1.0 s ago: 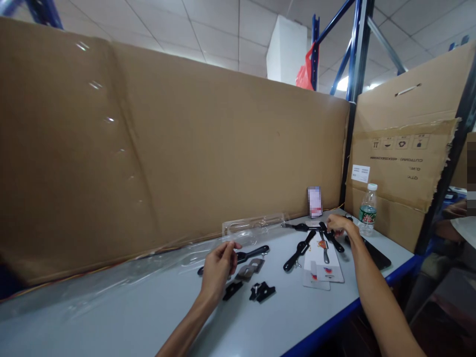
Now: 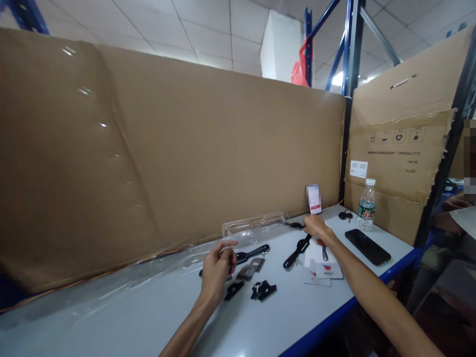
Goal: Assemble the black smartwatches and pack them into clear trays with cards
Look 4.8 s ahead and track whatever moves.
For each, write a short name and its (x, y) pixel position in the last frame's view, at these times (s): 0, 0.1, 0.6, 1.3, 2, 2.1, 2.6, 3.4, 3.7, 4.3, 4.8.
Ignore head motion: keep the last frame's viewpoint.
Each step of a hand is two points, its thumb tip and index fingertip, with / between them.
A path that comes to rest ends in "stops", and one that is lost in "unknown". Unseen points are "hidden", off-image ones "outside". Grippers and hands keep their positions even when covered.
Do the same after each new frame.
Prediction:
black two-handled body (watch-shaped spokeshave): (297, 225) (296, 225) (306, 214) (271, 237) (262, 252) (261, 254) (262, 252) (262, 253) (262, 253) (260, 251) (233, 239)
left hand: (234, 246)/(235, 243) (235, 245)/(235, 244) (233, 245)/(233, 243) (243, 246)/(245, 237) (258, 255)/(258, 263) (257, 255)/(256, 265) (255, 256)/(252, 266) (254, 255)/(250, 264) (252, 256)/(249, 265) (250, 254)/(247, 263) (232, 238)/(236, 252)
right hand: (306, 229)/(306, 227) (303, 230)/(304, 226) (316, 217)/(316, 218) (284, 235)/(288, 237) (274, 251)/(275, 253) (273, 252)/(273, 254) (272, 253)/(271, 255) (272, 252)/(270, 254) (270, 251)/(270, 249) (265, 247)/(274, 240) (288, 214)/(288, 220)

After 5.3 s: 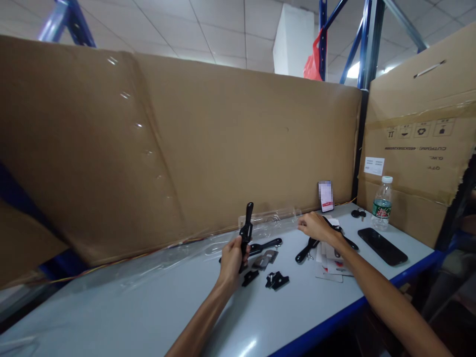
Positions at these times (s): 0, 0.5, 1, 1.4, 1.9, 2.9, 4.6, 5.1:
black two-handled body (watch-shaped spokeshave): (246, 233) (251, 233) (247, 233) (246, 231) (250, 232) (262, 236) (257, 236) (248, 233)
flat silver metal blade: (260, 263) (260, 263) (260, 263) (258, 263) (270, 246) (269, 237) (256, 235) (246, 233)
left hand: (245, 234)/(250, 239) (250, 236)/(253, 243) (246, 235)/(251, 240) (245, 234)/(250, 239) (249, 233)/(251, 245) (262, 235)/(262, 249) (259, 236)/(255, 249) (250, 234)/(247, 246)
right hand: (298, 228)/(299, 230) (312, 260)/(309, 260) (294, 245)/(293, 247) (258, 268)/(265, 256) (268, 250)/(273, 247) (268, 240)/(274, 239) (306, 260)/(307, 259) (294, 242)/(294, 243)

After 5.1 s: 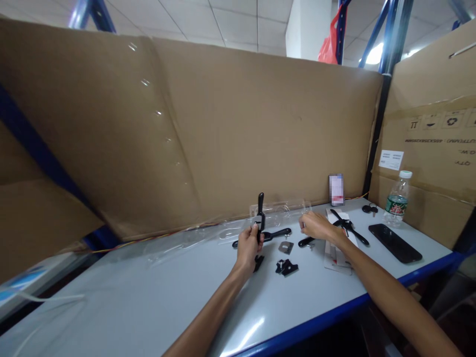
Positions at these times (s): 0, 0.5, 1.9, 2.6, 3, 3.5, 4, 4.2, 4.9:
black two-handled body (watch-shaped spokeshave): (260, 221) (257, 221) (283, 231) (283, 234) (280, 229) (278, 228) (280, 229) (282, 230) (283, 235)
black cap plate: (289, 268) (290, 267) (284, 229) (283, 234) (280, 230) (278, 229) (280, 230) (282, 231) hidden
small silver screw: hidden hidden hidden hidden (312, 248) (312, 248) (305, 248) (293, 231) (282, 230)
left hand: (261, 222)/(258, 233) (258, 221)/(256, 231) (283, 229)/(280, 242) (285, 230)/(281, 241) (284, 229)/(278, 239) (282, 229)/(276, 240) (284, 230)/(277, 240) (285, 230)/(280, 240) (289, 233)/(284, 240)
right hand: (303, 233)/(303, 234) (286, 275)/(283, 259) (285, 227)/(287, 226) (282, 232)/(284, 227) (294, 211)/(297, 213) (313, 245)/(315, 244) (306, 250)/(305, 247) (292, 236)/(293, 233) (281, 230)/(281, 229)

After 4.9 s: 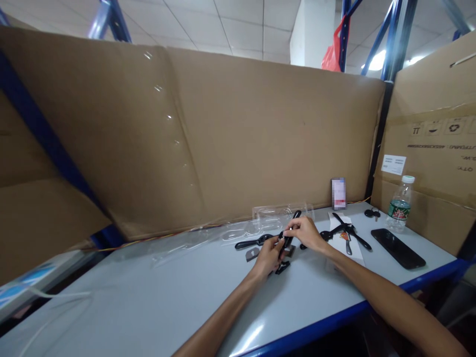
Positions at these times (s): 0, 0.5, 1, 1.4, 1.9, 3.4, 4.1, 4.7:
black two-handled body (watch-shaped spokeshave): (286, 238) (285, 243) (285, 245) (286, 244) (287, 242) (281, 228) stops
left hand: (291, 236)/(286, 243) (289, 236)/(283, 244) (290, 236)/(283, 246) (290, 237)/(284, 246) (290, 237)/(285, 246) (283, 230)/(280, 241) (282, 229)/(279, 241) (280, 229)/(276, 242)
right hand: (283, 233)/(284, 232) (283, 235)/(284, 237) (284, 238)/(285, 241) (287, 238)/(282, 238) (288, 234)/(285, 231) (284, 230)/(288, 233) (284, 229)/(287, 230) (293, 217)/(292, 211)

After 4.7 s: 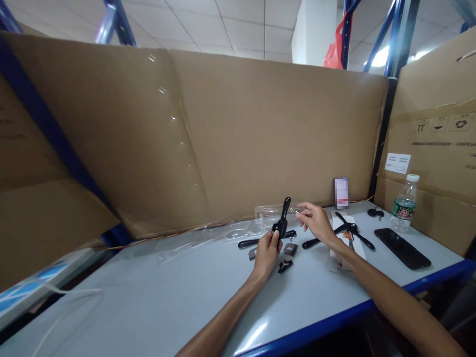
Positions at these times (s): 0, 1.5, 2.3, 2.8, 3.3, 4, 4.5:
black two-handled body (watch-shaped spokeshave): (280, 227) (286, 235) (289, 239) (287, 244) (286, 245) (287, 247) (286, 249)
left hand: (282, 228)/(279, 241) (289, 234)/(285, 245) (294, 237)/(286, 250) (295, 242)/(286, 251) stops
right hand: (295, 216)/(294, 211) (285, 230)/(283, 230) (286, 239)/(285, 240) (286, 239)/(281, 239) (284, 241)/(279, 241) (288, 239)/(280, 243) (286, 241)/(285, 248)

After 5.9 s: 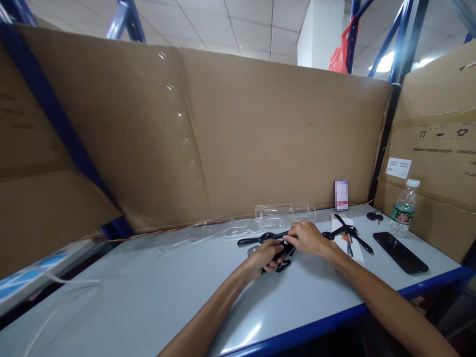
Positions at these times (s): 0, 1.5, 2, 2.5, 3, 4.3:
left hand: (291, 246)/(285, 248) (289, 248)/(290, 245) (287, 248)/(289, 239) (290, 247)/(288, 247) (288, 247)/(288, 245) (290, 248)/(291, 243)

